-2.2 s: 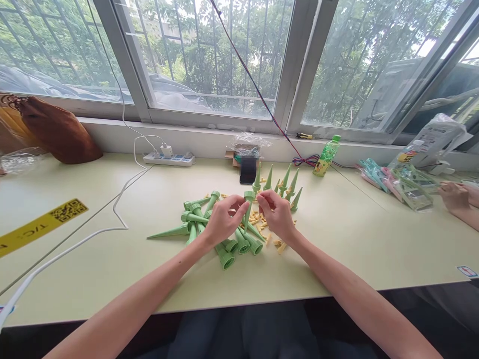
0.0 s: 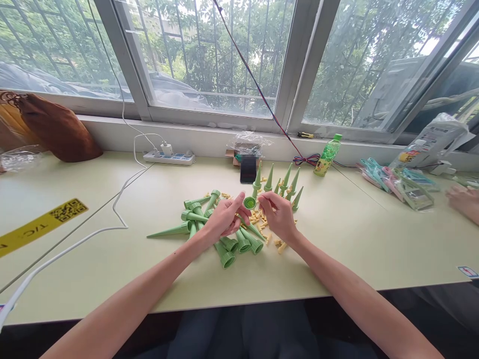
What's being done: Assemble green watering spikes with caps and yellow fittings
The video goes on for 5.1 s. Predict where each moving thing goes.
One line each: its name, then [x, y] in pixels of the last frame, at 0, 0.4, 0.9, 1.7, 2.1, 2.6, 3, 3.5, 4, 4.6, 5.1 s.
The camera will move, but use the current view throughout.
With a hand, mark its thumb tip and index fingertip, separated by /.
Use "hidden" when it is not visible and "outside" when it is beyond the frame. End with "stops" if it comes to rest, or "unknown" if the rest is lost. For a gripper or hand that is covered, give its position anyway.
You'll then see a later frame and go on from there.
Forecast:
left hand: [246, 192]/[250, 219] [245, 194]/[249, 221] [249, 197]/[251, 220] [244, 198]/[243, 209] [243, 198]/[242, 209] [244, 197]/[245, 207] [243, 198]/[245, 207] [245, 198]/[247, 209] [245, 198]/[243, 207] [246, 198]/[244, 207] [250, 200]/[246, 212]

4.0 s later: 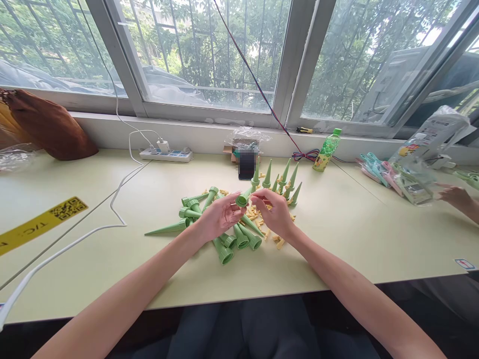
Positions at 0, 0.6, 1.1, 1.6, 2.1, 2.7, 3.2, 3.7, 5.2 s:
right hand: [253, 198]/[250, 202] [253, 198]/[250, 202] [255, 197]/[254, 203] [256, 195]/[258, 205] [255, 195]/[258, 205] [256, 194]/[257, 206] [255, 195]/[258, 207] [254, 196]/[260, 208] [255, 195]/[262, 208]

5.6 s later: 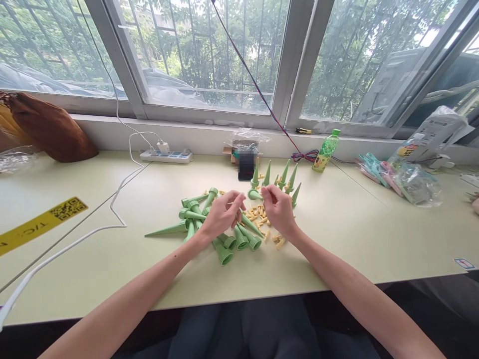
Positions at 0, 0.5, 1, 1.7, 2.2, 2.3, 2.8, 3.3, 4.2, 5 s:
green watering spike: [255, 195] [251, 203] [251, 204] [251, 196] [248, 204] [249, 204] [248, 196] [248, 198] [246, 198] [247, 202]
left hand: [247, 197]/[248, 201] [252, 204]/[247, 215] [253, 210]/[247, 210] [244, 195]/[248, 206] [246, 199]/[245, 216] [248, 201]/[245, 215] [254, 211]/[249, 209] [248, 208]/[251, 205] [250, 206]/[249, 202] [246, 196]/[247, 221]
right hand: [262, 190]/[264, 201] [258, 195]/[258, 204] [258, 195]/[261, 206] [259, 193]/[259, 203] [255, 198]/[255, 206] stops

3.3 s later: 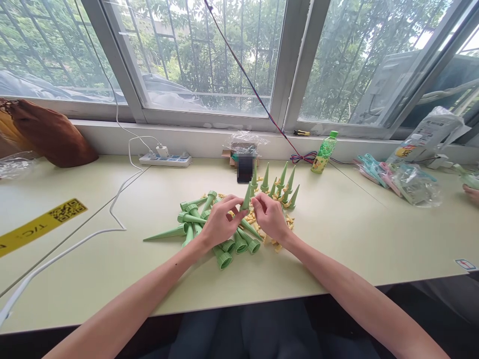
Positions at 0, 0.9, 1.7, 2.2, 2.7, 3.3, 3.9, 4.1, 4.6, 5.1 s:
left hand: [247, 211]/[249, 207] [249, 209]/[247, 205] [244, 199]/[246, 224] [246, 202]/[243, 220] [246, 204]/[238, 225] [250, 212]/[244, 206] [251, 210]/[245, 204] [251, 212]/[245, 205] [246, 209]/[250, 202] [241, 198]/[245, 222]

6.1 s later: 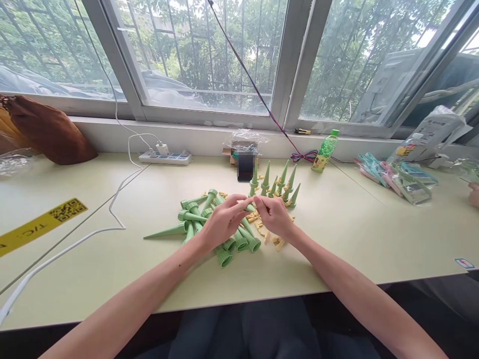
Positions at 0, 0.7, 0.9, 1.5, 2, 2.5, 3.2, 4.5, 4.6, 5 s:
green watering spike: [249, 207] [252, 205] [250, 207] [249, 209] [251, 208] [253, 200] [250, 203] [251, 197] [250, 196] [248, 197]
left hand: [246, 213]/[256, 206] [247, 202]/[248, 223] [249, 203]/[247, 223] [252, 215]/[247, 216] [247, 215]/[256, 207] [246, 200]/[248, 199] [253, 210]/[248, 219] [249, 209]/[253, 204] [248, 207]/[251, 208] [250, 206]/[249, 211]

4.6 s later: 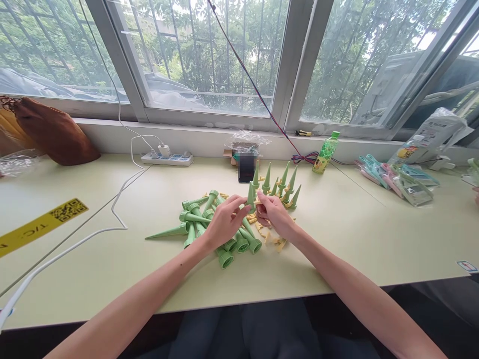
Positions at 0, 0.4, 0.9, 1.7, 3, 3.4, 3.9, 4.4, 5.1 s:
green watering spike: [251, 197] [249, 198] [246, 198] [246, 196] [248, 197] [248, 197] [247, 197] [244, 196] [240, 194]
small yellow fitting: [256, 202] [253, 203] [251, 202] [252, 201] [249, 209] [250, 210] [250, 209] [250, 201] [245, 199]
left hand: [249, 208]/[252, 209] [251, 207]/[250, 212] [250, 206]/[245, 217] [253, 211]/[252, 200] [250, 207]/[246, 220] [250, 206]/[246, 220] [249, 203]/[246, 217] [253, 210]/[253, 202] [245, 206]/[242, 191]
right hand: [256, 193]/[266, 211] [254, 197]/[264, 212] [252, 202]/[260, 215] [252, 201]/[260, 212] [245, 214]/[256, 219] [244, 214]/[256, 219] [245, 212]/[254, 216] [254, 201]/[254, 206] [252, 215]/[244, 217]

